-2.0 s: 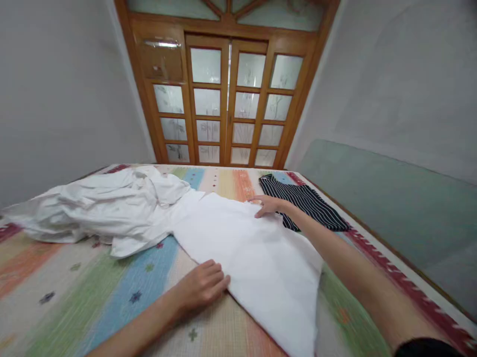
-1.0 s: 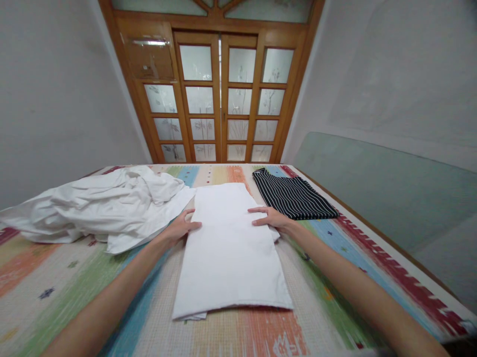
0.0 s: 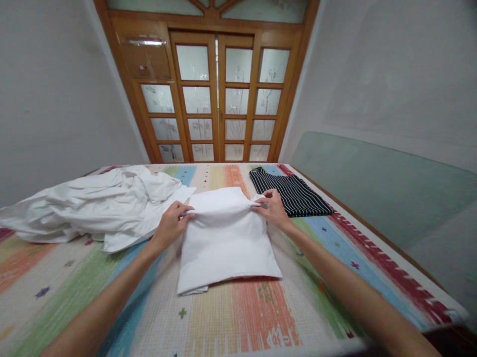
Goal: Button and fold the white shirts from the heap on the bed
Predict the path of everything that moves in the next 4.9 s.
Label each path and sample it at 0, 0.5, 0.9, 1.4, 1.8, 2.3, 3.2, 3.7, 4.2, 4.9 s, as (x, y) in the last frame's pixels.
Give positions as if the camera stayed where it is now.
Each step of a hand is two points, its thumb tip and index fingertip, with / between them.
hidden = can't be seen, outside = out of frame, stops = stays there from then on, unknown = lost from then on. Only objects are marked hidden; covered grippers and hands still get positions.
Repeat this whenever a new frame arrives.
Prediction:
folded white shirt: (225, 230) (225, 224) (223, 235) (221, 236) stops
left hand: (195, 214)/(195, 212) (187, 205)/(181, 207) (196, 203)/(188, 201) (203, 245)/(202, 237) (205, 258)/(203, 263) (203, 274)/(205, 274) (199, 275)/(206, 270) unknown
right hand: (252, 207)/(253, 203) (266, 194)/(270, 193) (253, 196)/(255, 195) (241, 256)/(235, 240) (238, 255)/(237, 252) (243, 264)/(235, 257) (251, 265)/(239, 258) (268, 266)/(255, 256) (220, 267)/(213, 244) (243, 229)/(251, 211)

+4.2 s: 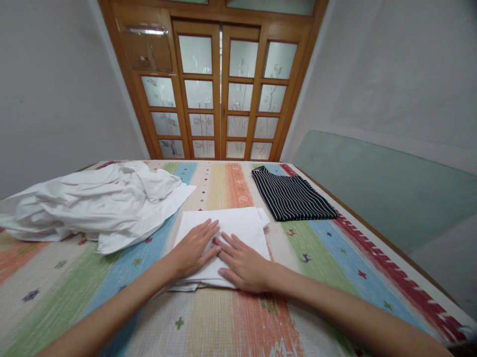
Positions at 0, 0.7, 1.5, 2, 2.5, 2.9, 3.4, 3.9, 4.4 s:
left hand: (217, 249)/(220, 230) (216, 264)/(213, 232) (211, 229)/(210, 213) (213, 224)/(215, 212) (194, 221)/(195, 213) (185, 238)/(185, 238) (189, 260)/(184, 255) (198, 240)/(192, 229) (207, 235)/(204, 239)
right hand: (221, 274)/(213, 248) (245, 232)/(253, 212) (223, 236)/(228, 215) (218, 305)/(204, 266) (248, 252)/(235, 244) (263, 236)/(264, 244) (256, 241)/(263, 243) (255, 232)/(260, 219) (249, 231)/(250, 232)

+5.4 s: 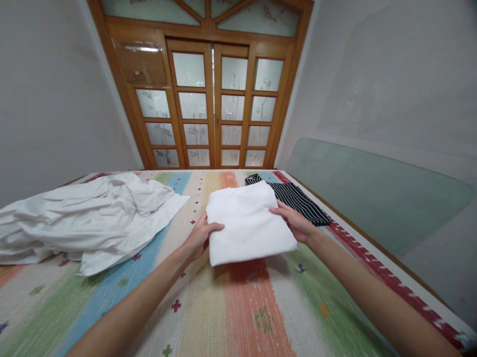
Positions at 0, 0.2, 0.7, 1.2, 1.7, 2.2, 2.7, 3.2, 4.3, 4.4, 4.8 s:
folded white shirt: (248, 223) (262, 210) (289, 183) (287, 202) stops
left hand: (225, 227)/(220, 210) (242, 213)/(235, 197) (268, 192)/(262, 183) (275, 213)/(267, 199) (272, 211)/(268, 199) (274, 213)/(271, 204) (280, 221)/(280, 210) (284, 221)/(277, 207) (154, 222)/(150, 217) (152, 226)/(149, 224) (169, 205)/(169, 210)
right hand: (268, 211)/(263, 200) (280, 200)/(275, 189) (302, 184)/(300, 177) (303, 204)/(305, 199) (306, 203)/(306, 198) (282, 195)/(281, 192) (282, 189)/(283, 188) (261, 194)/(255, 189) (291, 209)/(289, 203) (290, 208)/(289, 203) (263, 206)/(260, 204)

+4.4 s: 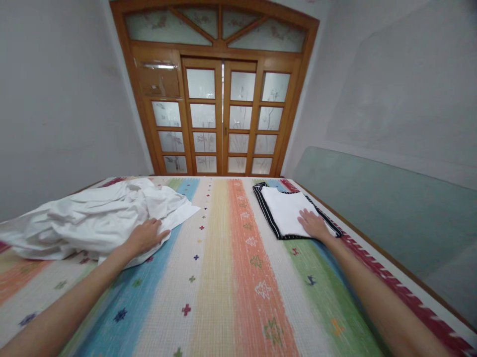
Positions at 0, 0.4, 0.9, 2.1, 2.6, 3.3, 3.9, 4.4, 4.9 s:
white button-up shirt: (137, 216) (138, 215) (180, 220) (180, 230) (183, 229) (187, 225) (185, 227) (186, 229) (184, 241)
left hand: (165, 229)/(162, 227) (183, 210)/(182, 215) (227, 225)/(231, 218) (224, 256)/(214, 254) (234, 284)/(221, 277) (181, 242)/(178, 249) (156, 229)/(155, 237) (161, 248)/(160, 239) (197, 317)/(189, 323)
right hand: (299, 218)/(298, 212) (272, 215)/(268, 212) (229, 219)/(223, 218) (243, 235)/(238, 224) (238, 234)/(230, 223) (252, 227)/(246, 226) (251, 227)/(248, 230) (242, 234)/(239, 234) (248, 228)/(252, 233)

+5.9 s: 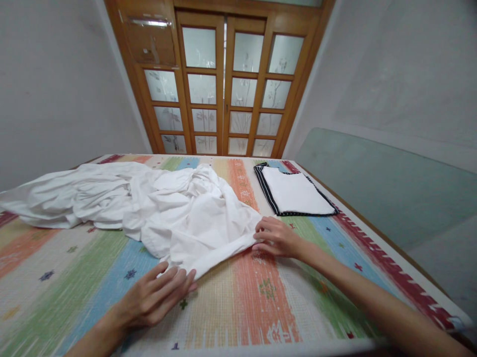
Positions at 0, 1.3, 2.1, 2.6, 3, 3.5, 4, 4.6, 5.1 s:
white button-up shirt: (192, 217) (209, 202) (212, 218) (213, 203) (216, 203) (211, 199) (213, 222) (216, 246) (218, 239)
left hand: (187, 283)/(195, 279) (154, 180)/(150, 180) (171, 172)/(160, 180) (172, 171)/(160, 187) (175, 207)/(165, 219) (168, 199)/(159, 206) (126, 169)/(124, 174) unknown
right hand: (254, 246)/(257, 242) (272, 183)/(276, 179) (276, 182)/(284, 190) (266, 172)/(272, 186) (262, 212)/(275, 226) (262, 200)/(262, 201) (304, 150)/(306, 155) (236, 198)/(237, 199) (216, 215)/(223, 202)

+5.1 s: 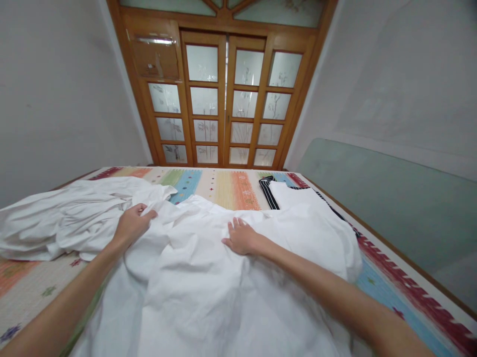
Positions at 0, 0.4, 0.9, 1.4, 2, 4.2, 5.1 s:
white button-up shirt: (225, 273) (224, 248) (233, 247) (225, 246) (228, 247) (219, 252) (228, 257)
left hand: (155, 213)/(150, 215) (159, 182)/(156, 179) (227, 241)/(231, 234) (154, 234)/(148, 218) (129, 180)/(119, 186) (92, 290)/(109, 269) (206, 228)/(206, 216)
right hand: (222, 241)/(229, 224) (220, 210)/(224, 200) (223, 206)/(224, 199) (208, 192)/(213, 196) (231, 198)/(231, 203) (224, 207)/(223, 201) (235, 237)/(235, 224)

